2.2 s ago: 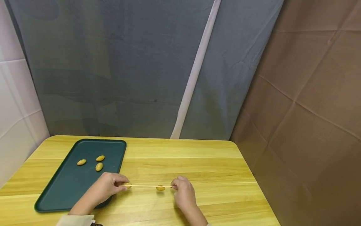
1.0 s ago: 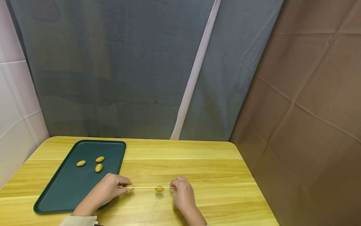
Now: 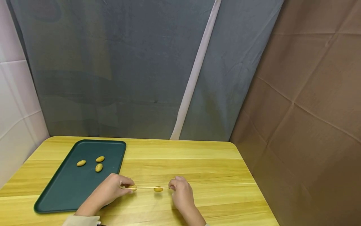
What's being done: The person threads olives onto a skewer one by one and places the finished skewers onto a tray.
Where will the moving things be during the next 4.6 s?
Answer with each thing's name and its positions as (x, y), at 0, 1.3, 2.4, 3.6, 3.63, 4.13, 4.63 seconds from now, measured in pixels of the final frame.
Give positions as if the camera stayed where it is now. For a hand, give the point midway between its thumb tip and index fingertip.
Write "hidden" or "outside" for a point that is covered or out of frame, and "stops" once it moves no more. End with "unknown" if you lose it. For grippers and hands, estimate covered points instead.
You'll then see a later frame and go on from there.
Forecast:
yellow olive: (133, 188) hidden (138, 190) (141, 191) (141, 191) (141, 190) (147, 188)

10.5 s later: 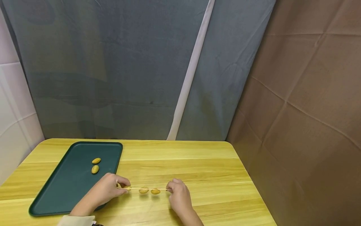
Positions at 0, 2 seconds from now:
yellow olive: (127, 188) (140, 186)

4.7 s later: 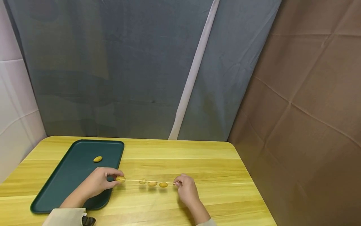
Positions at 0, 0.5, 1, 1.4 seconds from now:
yellow olive: (121, 179) (124, 180) (128, 180) (129, 180)
left hand: (116, 179) (120, 180) (124, 181) (125, 181)
right hand: (168, 183) (170, 179) stops

